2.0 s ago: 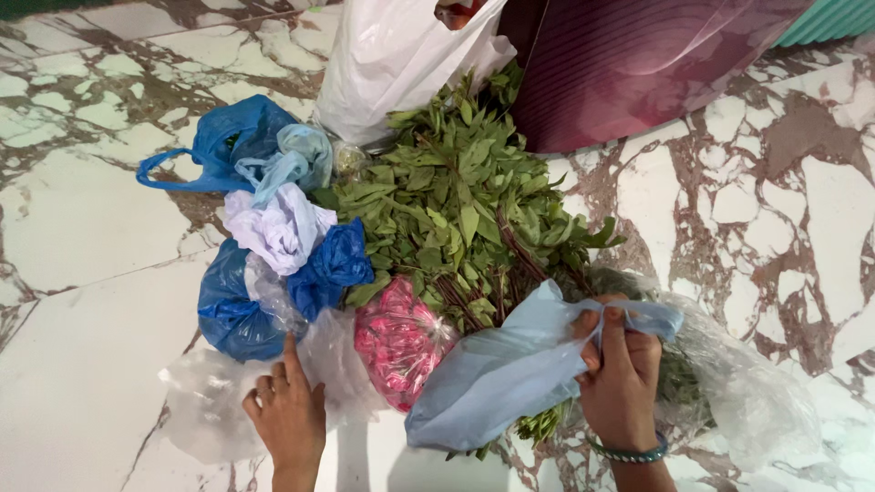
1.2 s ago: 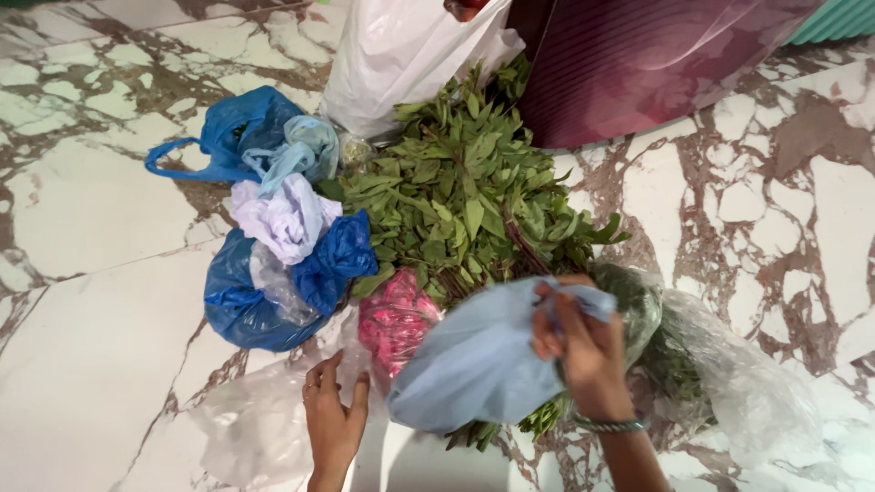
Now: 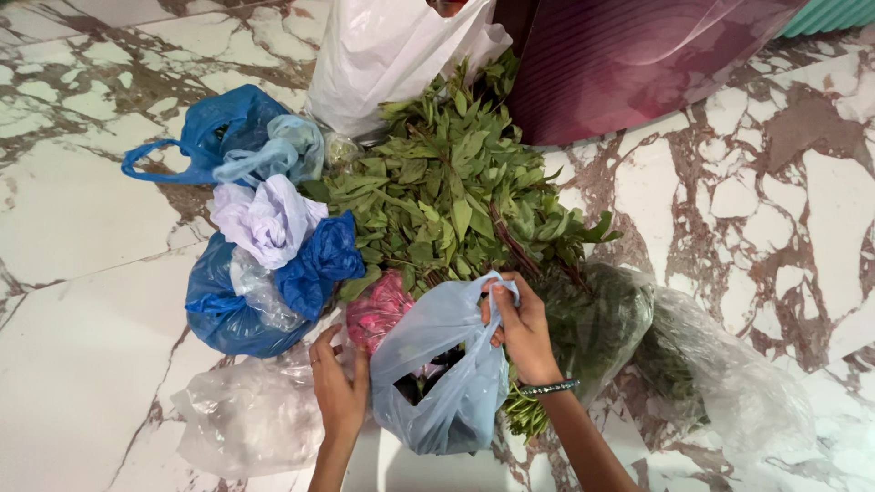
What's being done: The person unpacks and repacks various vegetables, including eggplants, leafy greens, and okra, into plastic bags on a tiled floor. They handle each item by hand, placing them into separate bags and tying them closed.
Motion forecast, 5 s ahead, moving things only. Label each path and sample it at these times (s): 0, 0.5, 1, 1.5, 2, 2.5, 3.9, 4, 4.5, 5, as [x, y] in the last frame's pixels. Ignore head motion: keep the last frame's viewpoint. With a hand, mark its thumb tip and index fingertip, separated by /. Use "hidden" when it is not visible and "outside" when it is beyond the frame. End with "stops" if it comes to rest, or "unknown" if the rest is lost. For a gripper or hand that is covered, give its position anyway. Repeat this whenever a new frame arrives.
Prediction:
light blue plastic bag: [440, 369] [433, 387] [434, 316] [418, 315] [414, 316] [401, 322] [424, 345] stops
large translucent plastic bag: [257, 413] [264, 381] [208, 432] [208, 432] [208, 432] [208, 432] [208, 432] [208, 432] [308, 417] [408, 447]
small clear plastic bag: [261, 288] [261, 288] [261, 288] [261, 288] [261, 288] [261, 288] [409, 261] [430, 262] [474, 268] [472, 266]
left hand: [360, 348]/[337, 326] [398, 338]/[407, 329] [397, 297]/[385, 273] [345, 308]/[362, 302] [353, 362]/[383, 355] [307, 344]/[328, 327] [299, 326]/[273, 304] [290, 323]/[269, 305] [380, 420]/[355, 411] [438, 442]/[430, 424]
right hand: [496, 286]/[486, 291] [450, 263]/[438, 275] [456, 220]/[445, 222] [544, 268]/[531, 256] [428, 340]/[424, 339] [449, 364]/[438, 338] [475, 257]/[463, 250] [488, 263]/[485, 249] [530, 279]/[525, 264] [528, 270]/[519, 262]

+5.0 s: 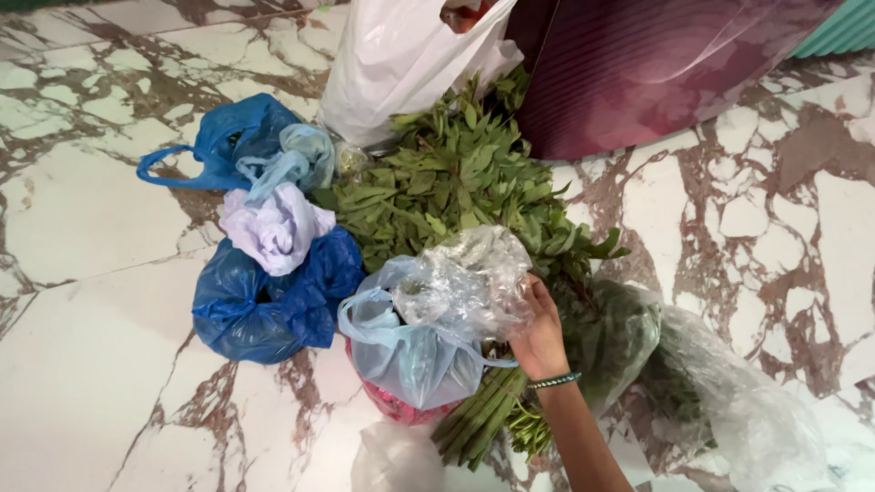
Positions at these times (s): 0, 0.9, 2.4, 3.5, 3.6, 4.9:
light blue plastic bag: [417, 348] [417, 348] [417, 348] [423, 338] [423, 339] [435, 356]
large translucent plastic bag: [403, 462] hidden [380, 434] stops
small clear plastic bag: [472, 280] [461, 247] [408, 229] [375, 229] stops
left hand: [436, 459]/[428, 439] [461, 319]/[412, 242] [386, 269]/[397, 226] [362, 325]/[365, 258] [367, 319]/[366, 261] [354, 287]/[335, 240]
right hand: [528, 286]/[518, 277] [508, 253]/[491, 238] [453, 312]/[446, 247] [393, 363]/[387, 320] [394, 351]/[391, 308] [429, 286]/[422, 249]

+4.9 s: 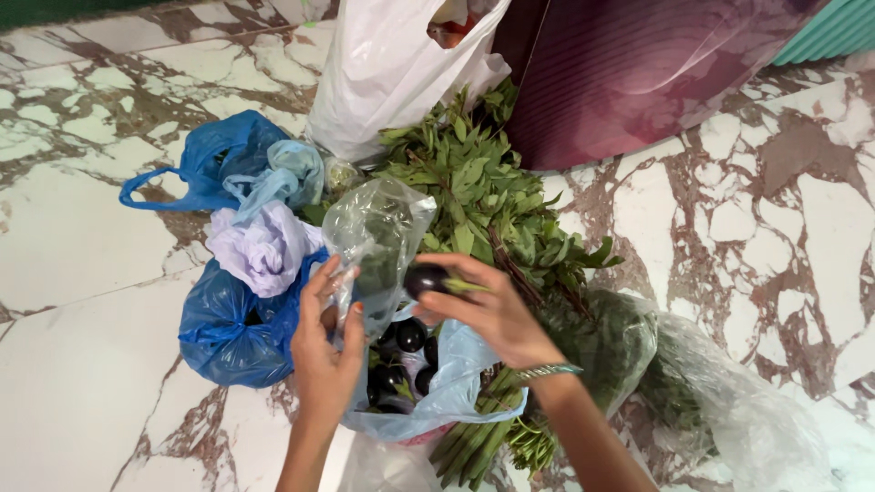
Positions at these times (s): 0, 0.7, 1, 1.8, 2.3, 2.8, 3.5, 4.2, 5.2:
light blue plastic bag: [437, 376] [427, 363] [417, 373] [404, 381] [404, 381] [404, 381] [404, 381] [421, 368] [393, 370]
small clear plastic bag: [373, 246] [363, 253] [352, 248] [355, 251] [355, 267] [348, 276] [363, 278] [360, 268] [350, 278]
small dark eggplant: [428, 282] [370, 281] [342, 280] [342, 291] [342, 297] [340, 304] [338, 315] hidden hidden
pair of small dark eggplants: hidden hidden hidden [408, 294] [553, 315] [368, 294] [357, 292] [352, 294] [345, 299]
handful of small dark eggplants: hidden hidden hidden hidden hidden hidden hidden [382, 373] [360, 389]
left hand: [353, 307]/[333, 259] [339, 308]/[274, 265] [319, 289]/[236, 246] [340, 327]/[263, 290] [335, 315]/[233, 293] [335, 336]/[234, 310] [341, 327]/[236, 303] [362, 349]/[297, 288] [324, 368]/[210, 315]
right hand: [430, 304]/[422, 266] [429, 357]/[404, 328] [438, 364]/[403, 340] [426, 269]/[392, 259] [532, 280]/[506, 278] [380, 262]/[359, 265] [384, 315]/[379, 251] [537, 374]/[519, 360] [356, 419]/[343, 358]

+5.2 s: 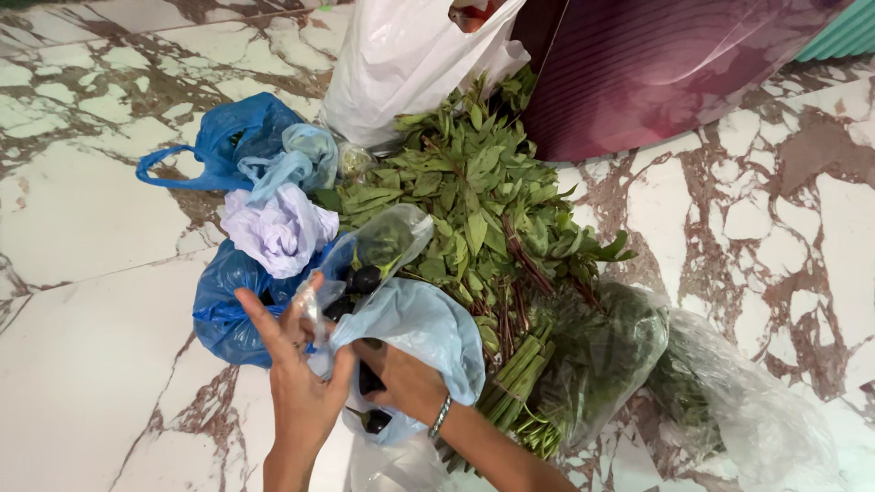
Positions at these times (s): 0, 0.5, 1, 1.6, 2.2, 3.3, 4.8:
light blue plastic bag: [417, 348] [417, 353] [402, 368] [401, 385] [397, 372] [418, 350] [442, 359]
small clear plastic bag: [369, 260] [372, 259] [377, 262] [372, 265] [374, 257] [366, 264] [406, 281]
handful of small dark eggplants: [372, 372] [370, 373] [443, 360] [406, 294] [395, 296] [365, 287] [386, 285]
left hand: [340, 348]/[231, 291] [352, 349]/[249, 291] [356, 341]/[242, 287] [360, 344]/[240, 292] [365, 344]/[249, 291] [361, 342]/[250, 284] [369, 299]/[243, 235]
right hand: [367, 402]/[355, 341] [365, 396]/[352, 358] [482, 339]/[425, 340] [430, 260]/[391, 273] [389, 266]/[379, 288] [374, 360]/[364, 346] [381, 375]/[377, 360]

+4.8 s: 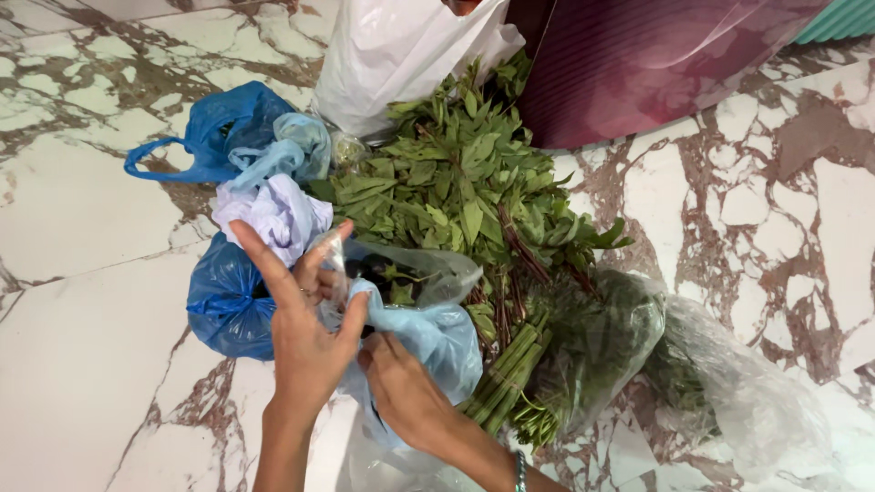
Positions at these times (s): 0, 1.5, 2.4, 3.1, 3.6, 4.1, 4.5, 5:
light blue plastic bag: [427, 353] [465, 324] [469, 340] [473, 362] [467, 366] [471, 363] [462, 353] [465, 335]
small clear plastic bag: [396, 273] [406, 273] [398, 290] [394, 293] [398, 300] [394, 301] [387, 298] [391, 294]
round dark eggplant with long stem: hidden hidden [469, 355] [424, 316] [491, 302] [404, 327] [380, 325] [391, 323]
left hand: [360, 292]/[229, 229] [390, 314]/[273, 246] [403, 364]/[310, 285] [408, 372]/[317, 290] [404, 371]/[316, 294] [405, 376]/[318, 293] [387, 365]/[284, 288] [397, 362]/[305, 282]
right hand: [375, 368]/[370, 353] [458, 374]/[459, 317] [485, 376]/[467, 355] [449, 328]/[455, 334] [508, 225]/[466, 257] [408, 299]/[395, 314] [454, 326]/[439, 341] [489, 392]/[477, 352]

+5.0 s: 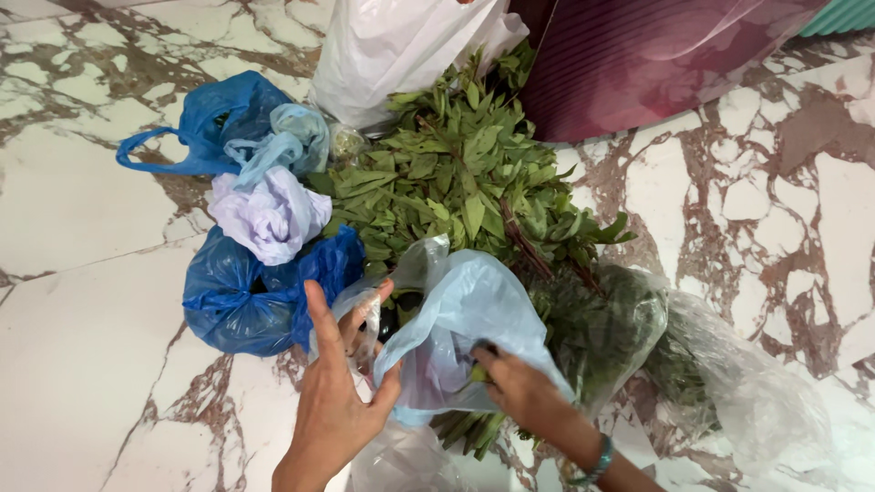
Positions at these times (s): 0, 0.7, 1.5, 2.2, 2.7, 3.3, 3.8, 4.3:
light blue plastic bag: [462, 335] [453, 336] [464, 330] [466, 332] [460, 369] [457, 378] [459, 374] [452, 368]
small clear plastic bag: [386, 294] [382, 304] [393, 302] [392, 302] [385, 308] [370, 311] [390, 303] [378, 286]
dark purple eggplant with green cap: hidden hidden hidden hidden [469, 315] [409, 294] [400, 304] [385, 286]
left hand: [393, 364]/[295, 283] [390, 362]/[283, 283] [393, 350]/[289, 276] [394, 348]/[284, 277] [398, 361]/[294, 282] [393, 357]/[286, 283] [389, 355]/[284, 280] [353, 351]/[243, 265]
right hand: [485, 389]/[473, 350] [426, 345]/[420, 337] [487, 311]/[492, 290] [473, 325]/[469, 312] [483, 342]/[455, 294] [413, 297]/[404, 272] [436, 290]/[453, 248] [439, 236]/[422, 244]

